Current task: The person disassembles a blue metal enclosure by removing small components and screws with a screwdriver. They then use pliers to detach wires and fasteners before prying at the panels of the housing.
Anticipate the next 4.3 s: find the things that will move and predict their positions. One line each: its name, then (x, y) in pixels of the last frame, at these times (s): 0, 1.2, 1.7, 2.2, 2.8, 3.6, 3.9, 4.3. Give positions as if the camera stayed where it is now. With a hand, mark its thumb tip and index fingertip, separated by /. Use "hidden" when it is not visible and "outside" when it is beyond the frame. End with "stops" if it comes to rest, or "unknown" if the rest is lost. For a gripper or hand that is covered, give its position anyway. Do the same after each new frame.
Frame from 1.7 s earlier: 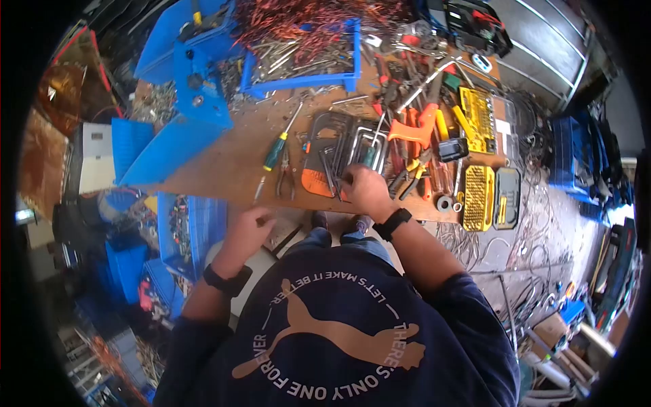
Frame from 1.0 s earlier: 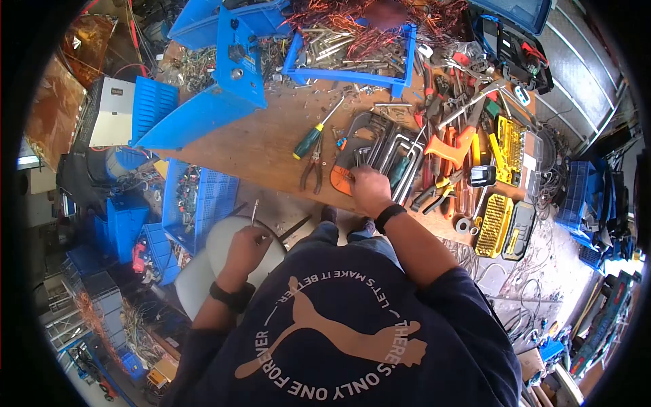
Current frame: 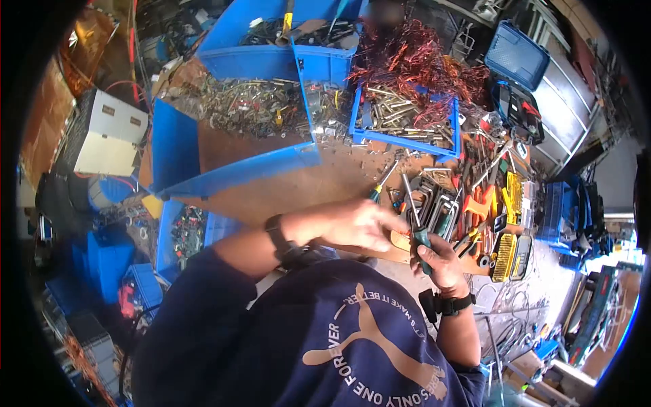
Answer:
blue metal enclosure: (244, 170) (244, 170) (258, 165) stops
dark green-handled screwdriver: (417, 226) (285, 225) (273, 217) stops
left hand: (387, 251)/(406, 229) (172, 192)/(189, 161) (235, 182)/(250, 147) (243, 176)/(263, 148) (246, 177)/(255, 163) (245, 175)/(252, 166) (241, 172)/(249, 166) (241, 173)/(247, 169)
right hand: (420, 245)/(414, 246) (282, 239)/(286, 244) (271, 228)/(276, 230) (272, 230)/(277, 229) (272, 231)/(278, 230) (284, 223)/(273, 231) (277, 222)/(270, 232) (268, 226)/(268, 231)

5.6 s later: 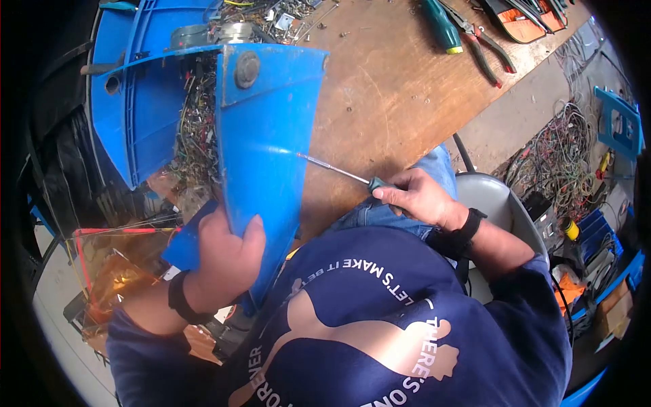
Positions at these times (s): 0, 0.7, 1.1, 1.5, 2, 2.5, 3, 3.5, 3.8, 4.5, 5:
blue metal enclosure: (262, 163) (262, 159) (275, 159) (287, 168) (292, 133) (293, 120) (294, 131) (300, 140) (296, 139) (295, 160) (295, 160)
dark green-handled screwdriver: (365, 182) (367, 175) (355, 174) (367, 165) (390, 154) (447, 125) outside outside stops
red and black needle-nose pliers: (479, 43) (479, 43) (479, 43) (479, 43) (479, 43) (479, 43) (479, 43) (480, 36) (477, 41) (522, 127) (360, 179)
left hand: (256, 221)/(257, 204) (255, 226)/(253, 206) (263, 234)/(264, 204) (256, 236)/(255, 185) (269, 202)/(266, 205) (284, 195)/(278, 158) (193, 268)/(172, 235) (197, 275)/(184, 255) (198, 281)/(185, 260) (214, 307)/(206, 297) (223, 307)/(213, 297)
right hand: (375, 194)/(388, 206) (379, 179)/(393, 196) (366, 184)/(376, 183) (355, 179)/(367, 171) (413, 169)/(429, 164) (474, 148)/(479, 147) (476, 17)/(487, 9) (494, 62)/(500, 36) (497, 77)/(502, 45) (510, 184)/(505, 149) (357, 224)/(355, 217)

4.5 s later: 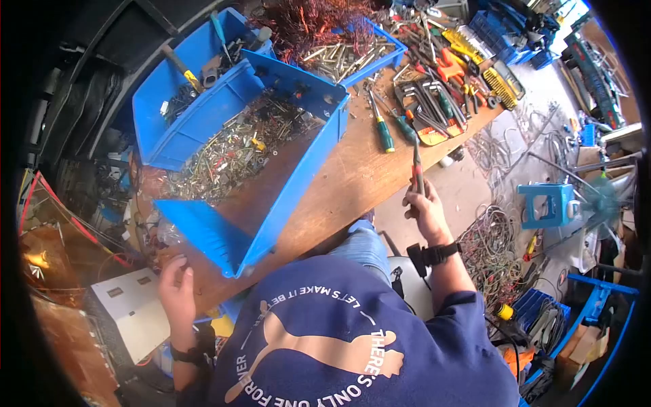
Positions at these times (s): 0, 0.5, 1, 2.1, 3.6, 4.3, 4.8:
red and black needle-nose pliers: (417, 173) (326, 212) (312, 201) hidden (305, 197) (310, 200) (309, 201)
left hand: (188, 272)/(184, 261) (219, 249)/(214, 238) (220, 229)/(216, 223) (219, 230)/(216, 223) (228, 233)/(224, 226) stops
right hand: (411, 193)/(408, 183) (321, 236)/(319, 236) (302, 237)/(304, 229) (289, 205)/(278, 208) (288, 211)/(289, 213) (297, 214)/(305, 213) (296, 217)/(307, 204)

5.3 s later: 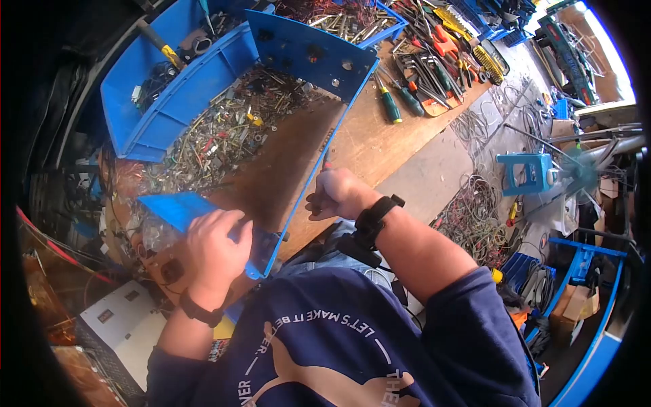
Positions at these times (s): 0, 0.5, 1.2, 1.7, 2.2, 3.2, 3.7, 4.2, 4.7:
blue metal enclosure: (309, 173) (310, 169) (310, 172) (307, 176) (309, 173) (307, 175) (309, 172) (307, 175) (295, 178)
red and black needle-nose pliers: (327, 165) (329, 163) (320, 176) (329, 162) (327, 166) (327, 166) (324, 176) stops
right hand: (316, 187)/(315, 181) (317, 177)/(318, 185) (309, 195)/(315, 183) (325, 189)/(322, 188) (319, 181)/(317, 183) (319, 187)/(316, 189) (312, 199)/(314, 205) (310, 196)/(315, 185) (326, 180)/(325, 184)

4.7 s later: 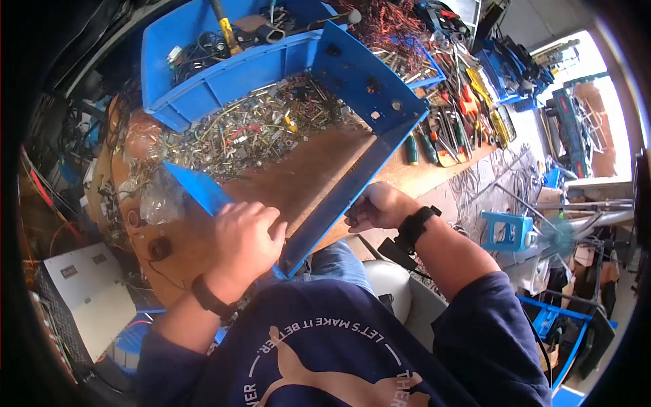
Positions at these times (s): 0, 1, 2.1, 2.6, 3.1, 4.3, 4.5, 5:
blue metal enclosure: (344, 193) (350, 193) (352, 189) (351, 190) (350, 188) (296, 167) (303, 167) (336, 182)
red and black needle-nose pliers: (343, 197) (351, 197) (362, 186) (340, 201) (360, 201) (391, 202) (378, 205) (357, 198)
left hand: (280, 226)/(275, 218) (281, 223)/(278, 213) (281, 223)/(279, 214) (283, 224)/(282, 211) (281, 223)/(280, 213) (236, 188)/(224, 183) (227, 191)/(220, 183) (229, 173)/(225, 173)
right hand: (355, 201)/(352, 204) (341, 209)/(335, 210) (356, 197)/(354, 202) (331, 213)/(338, 203) (356, 220)/(349, 217) (390, 219)/(385, 217) (380, 225)/(370, 227) (347, 227)/(341, 221)

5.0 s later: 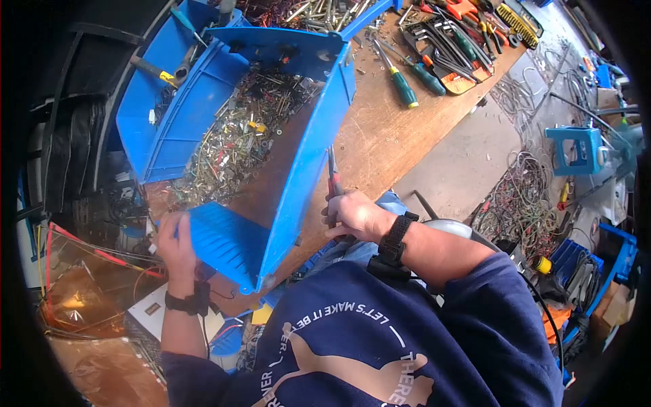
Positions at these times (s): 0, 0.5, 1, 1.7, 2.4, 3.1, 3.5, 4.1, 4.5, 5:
blue metal enclosure: (303, 173) (295, 184) (288, 188) (280, 177) (294, 189) (300, 184) (300, 183) (305, 176) (306, 180) (303, 181)
red and black needle-nose pliers: (334, 181) (324, 187) hidden hidden (335, 192) (324, 171) (324, 167) (330, 178) stops
left hand: (185, 218)/(185, 217) (199, 216)/(194, 213) (198, 214)/(193, 213) (200, 215)/(192, 208) stops
right hand: (327, 219)/(323, 213) (312, 212)/(312, 214) (305, 204)/(306, 208) (299, 196)/(300, 201) (317, 202)/(324, 196) (316, 198)/(317, 201) (310, 186)/(314, 195) (313, 206)/(326, 201) (315, 196)/(328, 187) (321, 199)/(323, 199)

